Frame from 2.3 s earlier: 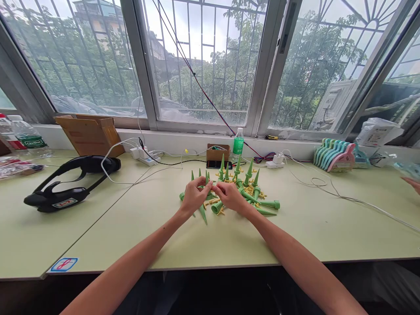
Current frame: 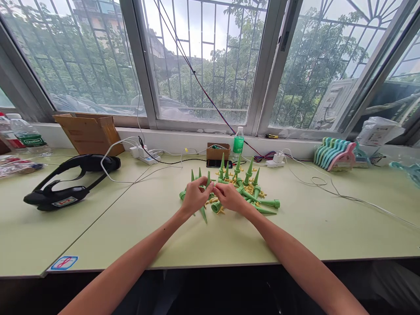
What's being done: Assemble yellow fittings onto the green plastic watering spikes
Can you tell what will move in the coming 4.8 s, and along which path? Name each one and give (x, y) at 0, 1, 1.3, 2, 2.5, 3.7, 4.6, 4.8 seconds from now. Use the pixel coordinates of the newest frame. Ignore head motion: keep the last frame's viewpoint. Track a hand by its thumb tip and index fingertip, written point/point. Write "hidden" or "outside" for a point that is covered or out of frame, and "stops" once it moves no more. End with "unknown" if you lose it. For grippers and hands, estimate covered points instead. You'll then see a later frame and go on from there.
green plastic watering spike: (209, 194) (209, 193) (209, 193) (208, 189) (213, 191) (198, 161) (210, 170) (210, 172)
left hand: (215, 184)/(211, 189) (214, 183)/(212, 188) (214, 182)/(212, 188) (213, 178)/(209, 187) (217, 183)/(214, 190) (202, 161)/(198, 165) (211, 169)/(210, 167) (211, 171)/(210, 170)
right hand: (213, 188)/(220, 197) (214, 187)/(220, 196) (214, 186)/(220, 197) (219, 179)/(222, 189) (221, 178)/(219, 183) (215, 185)/(222, 195) (209, 191)/(218, 201) (209, 191)/(218, 201)

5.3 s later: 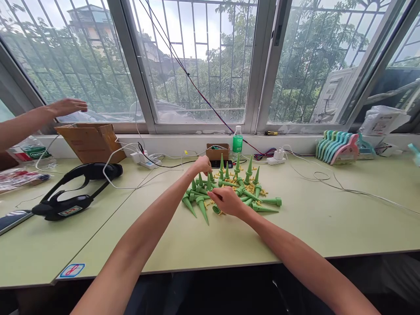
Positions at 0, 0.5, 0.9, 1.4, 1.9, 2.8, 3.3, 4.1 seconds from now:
left hand: (212, 173)/(210, 174) (203, 181)/(206, 176) (203, 182)/(205, 177) unknown
right hand: (210, 194)/(220, 202) (209, 194)/(220, 202) (209, 194)/(220, 202) (209, 194)/(218, 204) (209, 194)/(219, 203) (224, 177)/(224, 187) (220, 189)/(220, 189) (219, 198)/(218, 199)

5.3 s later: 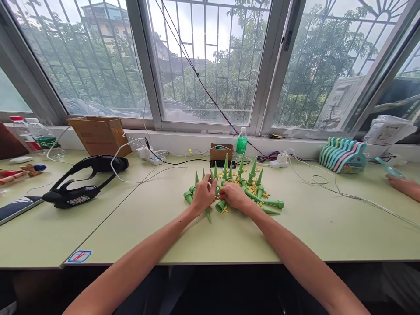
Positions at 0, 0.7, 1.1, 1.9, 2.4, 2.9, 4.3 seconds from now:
small yellow fitting: (219, 196) (219, 193) (221, 183) (217, 184) stops
right hand: (220, 197)/(221, 198) (221, 190)/(222, 192) (222, 184)/(221, 186) (219, 187)/(218, 190) (221, 184)/(219, 187) (221, 183)/(220, 188) (220, 184)/(221, 190)

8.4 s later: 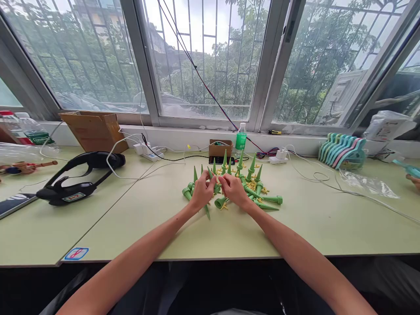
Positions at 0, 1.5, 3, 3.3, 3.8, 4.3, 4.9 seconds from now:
left hand: (217, 176)/(213, 180) (220, 180)/(218, 181) (216, 176)/(213, 174) (218, 178)/(214, 175) (213, 173)/(213, 180) (210, 170)/(212, 192) (211, 169)/(214, 192)
right hand: (219, 177)/(223, 187) (223, 177)/(231, 186) (223, 174)/(228, 184) (223, 174)/(228, 185) (227, 171)/(227, 181) (222, 176)/(224, 184) (223, 176)/(223, 183)

